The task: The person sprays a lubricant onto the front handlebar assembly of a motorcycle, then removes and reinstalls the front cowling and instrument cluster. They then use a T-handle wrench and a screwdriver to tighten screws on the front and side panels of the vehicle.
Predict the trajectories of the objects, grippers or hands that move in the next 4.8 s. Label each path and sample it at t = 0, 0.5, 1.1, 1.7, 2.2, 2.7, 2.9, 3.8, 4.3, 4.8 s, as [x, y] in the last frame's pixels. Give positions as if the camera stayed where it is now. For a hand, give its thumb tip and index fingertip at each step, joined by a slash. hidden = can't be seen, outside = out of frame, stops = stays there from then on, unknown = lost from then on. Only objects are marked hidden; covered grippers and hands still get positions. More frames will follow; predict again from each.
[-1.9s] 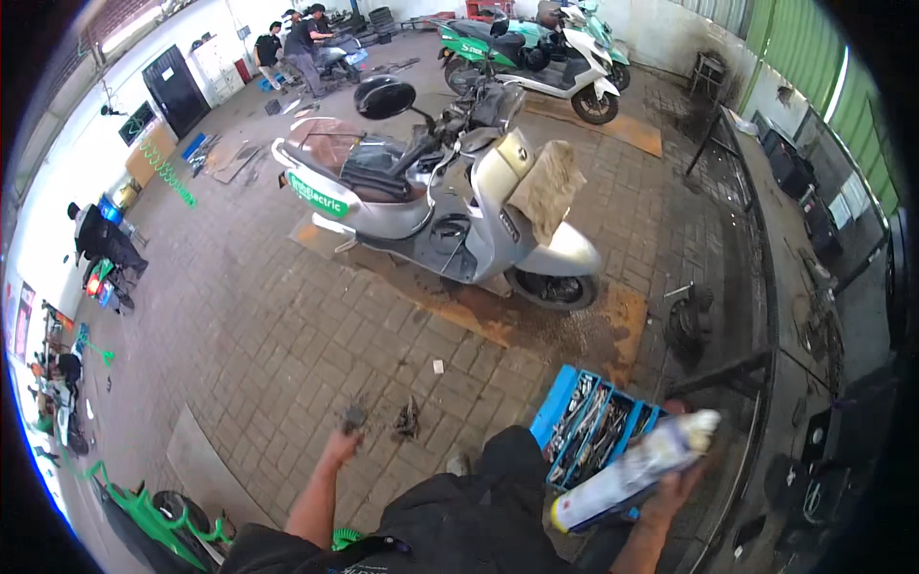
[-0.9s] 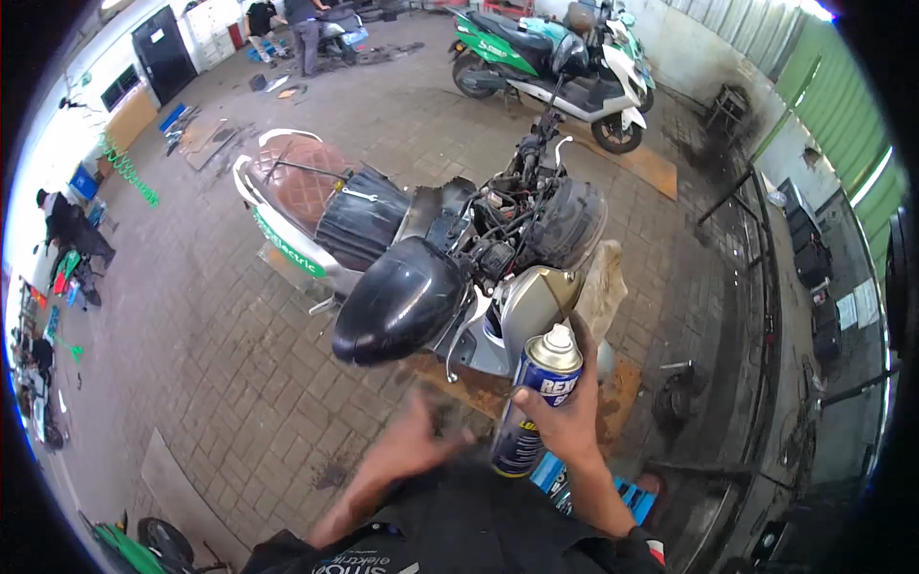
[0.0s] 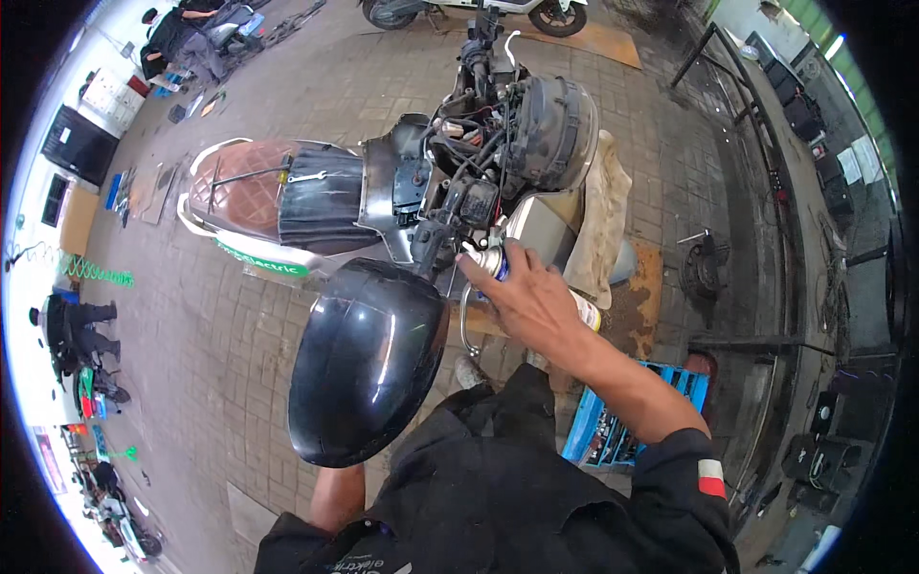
blue and white lubricant spray can: [537, 287] [559, 295] [560, 294] [622, 354] [711, 345] [768, 290] [784, 257] [670, 59] [552, 54] [558, 43]
left hand: [436, 371]/[393, 324] [449, 348]/[413, 296] [393, 326]/[431, 311] [403, 324]/[426, 318] [400, 374]/[409, 381] [566, 379]/[556, 385] [608, 325]/[589, 351] [625, 253]/[624, 265] [649, 219]/[648, 228] [644, 164]/[644, 173]
right hand: [497, 295]/[464, 261] [500, 295]/[473, 261] [491, 295]/[466, 261] [609, 362]/[631, 318] [702, 353]/[719, 319] [785, 275]/[798, 271] [794, 241]/[797, 235] [667, 63]/[644, 34] [556, 66]/[528, 51] [551, 47]/[503, 39]

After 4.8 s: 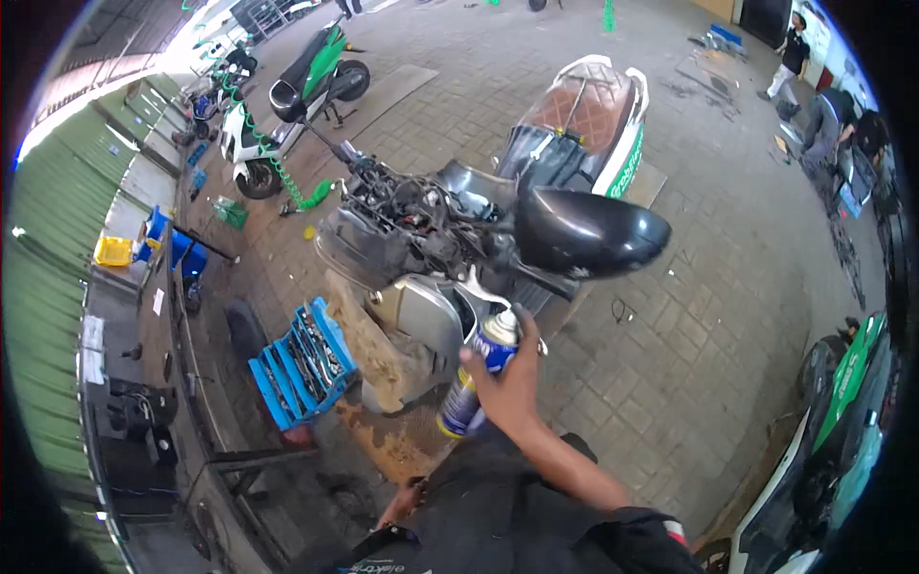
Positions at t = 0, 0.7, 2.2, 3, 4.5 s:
blue and white lubricant spray can: [478, 376] [441, 348] [439, 397] [476, 467] [492, 337]
left hand: [426, 481]/[426, 480] [420, 469]/[423, 470] [454, 441]/[446, 393] [498, 467]/[460, 464] [509, 328]/[474, 318]
right hand: [469, 354]/[520, 309] [461, 295]/[505, 280] [451, 373]/[466, 315] [529, 270]/[528, 307] [528, 288]/[522, 297]

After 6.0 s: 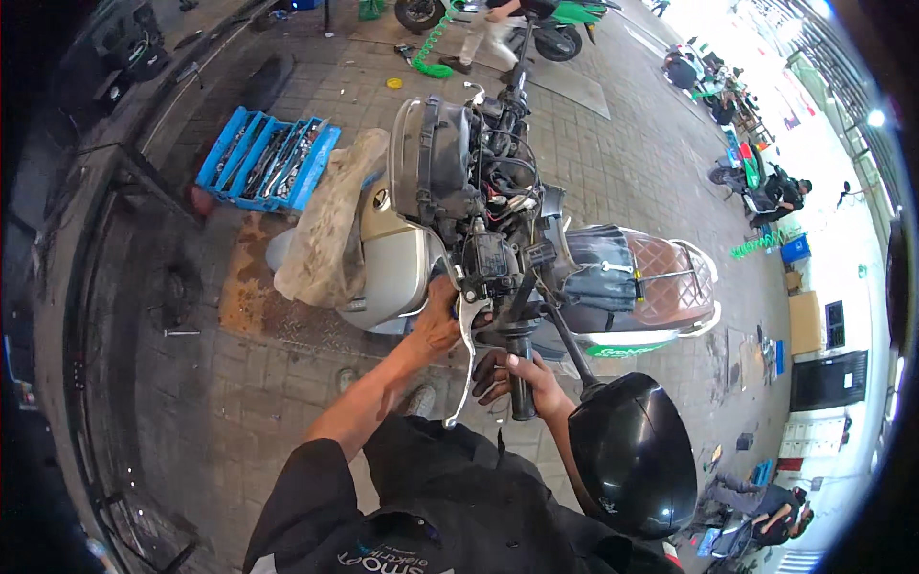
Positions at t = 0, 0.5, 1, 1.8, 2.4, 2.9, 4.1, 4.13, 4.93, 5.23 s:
blue and white lubricant spray can: [462, 311] [468, 299] [473, 298] [448, 325] [236, 66] outside [354, 16] [365, 16] outside outside
scooter handlebar assembly with headlight and mirrors: [485, 179] [488, 176] [488, 180] [479, 178] [481, 195] [483, 185] [470, 191] [475, 188] [504, 187] [502, 190]
left hand: [482, 320]/[479, 291] [491, 315]/[483, 299] [493, 313]/[484, 310] [459, 345]/[460, 324] [228, 13]/[141, 21] outside outside outside [390, 11]/[303, 4] [375, 346]/[324, 317]
right hand: [511, 357]/[488, 354] [515, 355]/[494, 349] [519, 355]/[488, 350] [511, 353]/[491, 357] [489, 349]/[470, 358] [491, 359]/[472, 366] [471, 351]/[457, 361] [472, 353]/[458, 361] [484, 363]/[466, 371] [474, 352]/[437, 358]

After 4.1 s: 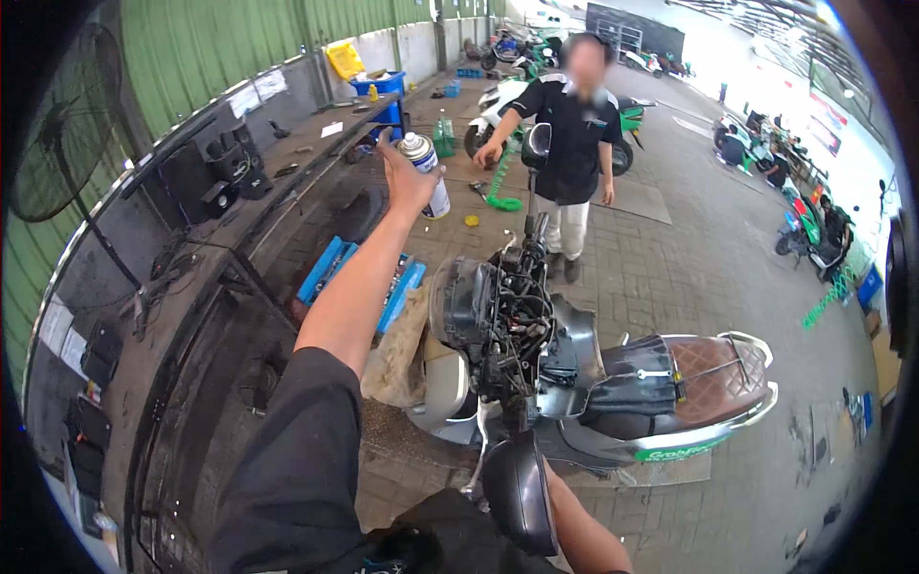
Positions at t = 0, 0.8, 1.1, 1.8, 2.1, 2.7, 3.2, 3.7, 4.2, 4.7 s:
blue and white lubricant spray can: [425, 175] [377, 115] stops
silver cowling with instrument display: [570, 356] [570, 356] [570, 356] [535, 368] [556, 349] [612, 292] [547, 275] [543, 276] [551, 273] [533, 280]
scooter handlebar assembly with headlight and mirrors: [504, 320] [511, 319] [518, 320] [507, 307] [507, 307] [507, 307] [507, 307] [433, 373] [437, 362] hidden
left hand: [438, 167]/[383, 133] [430, 187]/[371, 180] [418, 429]/[388, 408] [604, 501]/[588, 472] [591, 400]/[579, 375] [584, 365]/[543, 355] [559, 450]/[526, 452] [493, 486]/[457, 473] [507, 466]/[445, 464] [503, 462]/[460, 465]
right hand: [506, 450]/[494, 456] [502, 451]/[491, 458] [497, 444]/[473, 450] [583, 388]/[565, 389] [593, 366]/[574, 363] [627, 316]/[591, 324] [581, 271]/[567, 265] [573, 277]/[559, 269] [589, 269]/[572, 266] [579, 265]/[551, 266]

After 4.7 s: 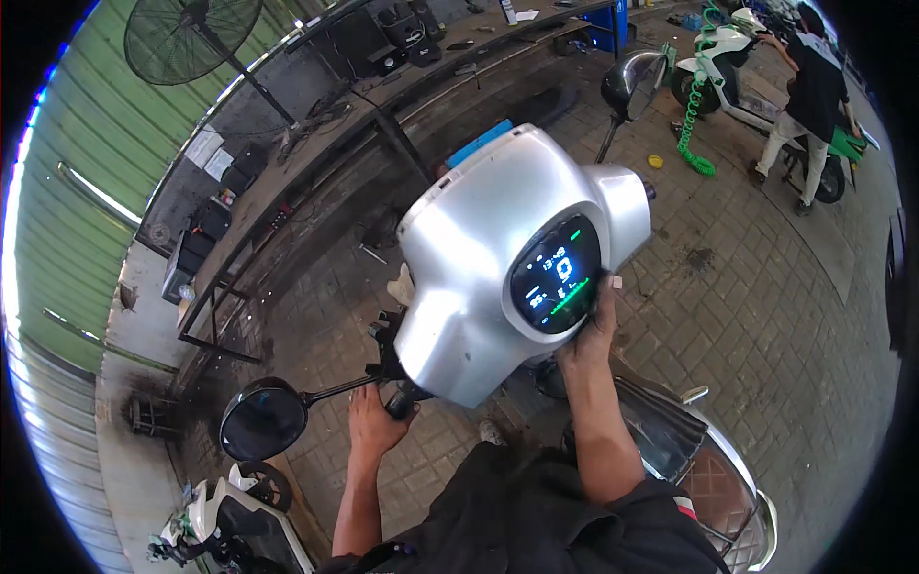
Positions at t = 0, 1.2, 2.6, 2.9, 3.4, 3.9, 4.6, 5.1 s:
silver cowling with instrument display: [513, 263] [604, 344] [566, 370] [569, 353] stops
left hand: [415, 409]/[379, 382] [409, 411]/[378, 376] [482, 444]/[476, 410] [507, 388]/[491, 335] [496, 369]/[478, 326] [530, 344]/[507, 310] [486, 302]/[474, 284] [497, 334]/[487, 317]
right hand: [614, 279]/[583, 258] [671, 353]/[649, 343] [561, 383]/[542, 389] [542, 382]/[553, 372] [521, 292]/[532, 282] [523, 278]/[531, 256] [543, 336]/[548, 307] [535, 336]/[542, 305]

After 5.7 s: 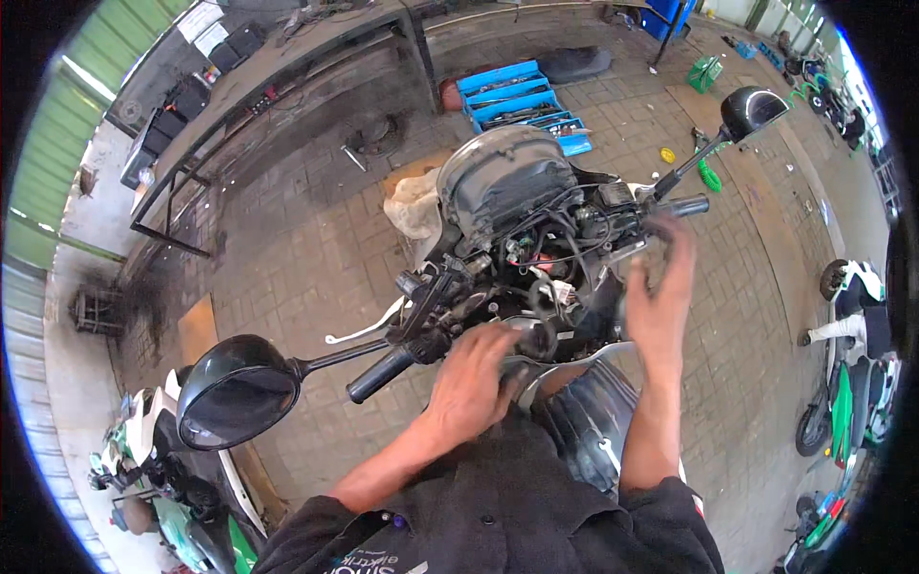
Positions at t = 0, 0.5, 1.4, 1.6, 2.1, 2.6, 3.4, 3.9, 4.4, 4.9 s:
scooter handlebar assembly with headlight and mirrors: [528, 237] [528, 237] [528, 237] [528, 237] [526, 243] [545, 231] [556, 229] [536, 241] [540, 234] [540, 234]
black cable with small white connector: hidden hidden hidden hidden hidden hidden [592, 175] [622, 154] [524, 239] [508, 228]
left hand: [516, 377]/[517, 349] [578, 359]/[595, 330] [530, 336]/[521, 294] [530, 338]/[522, 296] [600, 210]/[601, 184] [579, 193]/[573, 182] [604, 183]/[582, 179] [629, 153]/[616, 151] [565, 295]/[566, 239] [500, 260]/[528, 213]
right hand: [622, 262]/[642, 219] [574, 199]/[569, 181] [610, 181]/[601, 169] [647, 180]/[634, 158] [654, 210]/[661, 197] [641, 219]/[651, 200] [637, 210]/[648, 194] [629, 207]/[646, 188] [625, 233]/[646, 216] [564, 308]/[581, 286]

